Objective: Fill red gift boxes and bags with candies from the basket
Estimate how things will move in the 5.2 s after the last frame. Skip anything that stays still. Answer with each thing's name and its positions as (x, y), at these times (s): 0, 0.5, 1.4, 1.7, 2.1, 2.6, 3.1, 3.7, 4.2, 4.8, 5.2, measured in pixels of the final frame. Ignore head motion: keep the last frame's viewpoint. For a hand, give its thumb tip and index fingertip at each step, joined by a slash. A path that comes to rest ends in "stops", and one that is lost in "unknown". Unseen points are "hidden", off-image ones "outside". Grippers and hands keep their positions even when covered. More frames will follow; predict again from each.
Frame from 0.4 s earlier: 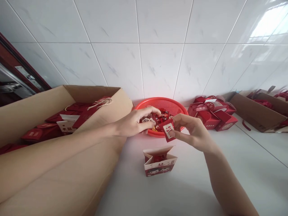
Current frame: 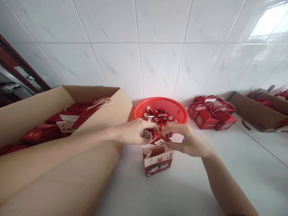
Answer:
red and cream gift bag with cartoon couple faces: (158, 161) (156, 150) (156, 149) (156, 149) (156, 149) (156, 149) (156, 148) (154, 136) (154, 133) (159, 134) (159, 132)
dark red candy with white patterned label: (147, 134) (146, 127) (147, 122) (155, 118) (156, 126) (156, 139) hidden hidden hidden hidden hidden
left hand: (150, 141)/(159, 139) (148, 131)/(159, 127) (151, 125)/(158, 120) (156, 121)/(162, 104) (159, 133)/(163, 108) (150, 135)/(148, 139) (149, 135)/(150, 137) (152, 115)/(152, 118) (151, 110)/(150, 113) (153, 110)/(153, 112) (154, 119)/(156, 116)
right hand: (162, 144)/(162, 141) (161, 133)/(156, 132) (161, 127)/(160, 129) (157, 126)/(161, 128) (162, 123)/(166, 125) (161, 136)/(163, 138) (166, 131)/(161, 133) (179, 119)/(174, 118) (173, 120)/(170, 119) (164, 120)/(171, 124) (168, 117)/(170, 120)

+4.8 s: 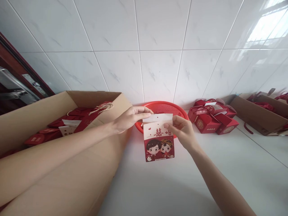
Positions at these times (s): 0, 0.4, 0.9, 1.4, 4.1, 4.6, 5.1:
red and cream gift bag with cartoon couple faces: (159, 139) (160, 137) (161, 143) (161, 142) (246, 123) stops
red and cream gift bag with bride and groom: (70, 128) (70, 128) (70, 128) (70, 128) (70, 131) (64, 130) (112, 137)
left hand: (153, 115)/(153, 117) (155, 123)/(156, 121) (154, 121)/(155, 120) (153, 122)/(154, 123) (74, 127)/(70, 126) (72, 114)/(54, 122) unknown
right hand: (164, 125)/(172, 129) (168, 122)/(171, 124) (170, 124)/(168, 121) (170, 120)/(168, 123) (213, 128)/(211, 127) (178, 144)/(176, 147) (195, 124)/(189, 120)

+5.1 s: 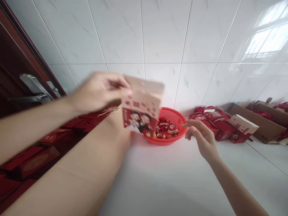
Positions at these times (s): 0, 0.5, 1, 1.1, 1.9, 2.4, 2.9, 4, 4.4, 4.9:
red and cream gift bag with bride and groom: (119, 135) (178, 145) (165, 155) (161, 156) (162, 160) (162, 157) stops
handful of wrapped candies: hidden hidden hidden hidden hidden hidden (155, 120) (146, 119) (147, 119) (153, 119)
right hand: (190, 127)/(186, 123) (186, 139)/(183, 149) (171, 139)/(170, 146) (169, 140)/(166, 136) (169, 124)/(166, 124) (159, 133)/(157, 130) (159, 121)/(158, 117) (154, 129)/(153, 129) (158, 116)/(160, 118) (158, 121)/(157, 123)

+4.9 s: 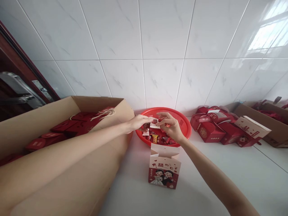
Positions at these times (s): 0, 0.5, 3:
handful of wrapped candies: (153, 123) (152, 123) (148, 115)
left hand: (157, 119)/(153, 126) (157, 124)/(155, 126) (152, 115)/(150, 122)
right hand: (159, 125)/(157, 128) (158, 121)/(160, 119) (152, 118)/(148, 116)

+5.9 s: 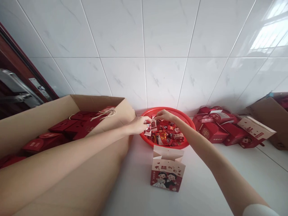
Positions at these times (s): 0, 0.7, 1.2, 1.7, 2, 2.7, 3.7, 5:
handful of wrapped candies: (148, 125) (149, 127) (149, 128) (150, 128) (150, 127) (154, 120) (154, 124) (154, 125)
left hand: (146, 127)/(152, 122) (146, 129)/(152, 125) (147, 129)/(153, 126) (147, 129)/(154, 123) (150, 125)/(154, 126) (157, 118)/(156, 123) (156, 124)/(151, 128) (156, 125)/(151, 129)
right hand: (153, 119)/(157, 120) (170, 128)/(170, 127) (169, 128)/(170, 127) (168, 130)/(169, 128) (164, 114)/(166, 116) (164, 120)/(164, 122) (162, 135)/(165, 137) (172, 125)/(169, 125)

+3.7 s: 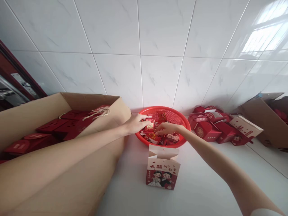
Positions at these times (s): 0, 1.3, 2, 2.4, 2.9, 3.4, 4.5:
handful of wrapped candies: (150, 123) (150, 124) (150, 125) (155, 123) (160, 143) (159, 147) (155, 144)
red and orange candy packets: hidden hidden (159, 127) (170, 122) (187, 149) (181, 149) (169, 150)
left hand: (152, 123)/(146, 128) (152, 124)/(147, 128) (153, 125)/(148, 130) (160, 122)/(155, 128) (166, 150)/(169, 149) (163, 155)/(169, 152) (154, 151)/(162, 149)
right hand: (157, 135)/(160, 136) (168, 124)/(165, 125) (162, 132)/(161, 133) (166, 124)/(166, 121) (187, 150)/(182, 148) (179, 148)/(177, 146) (174, 145)/(173, 142)

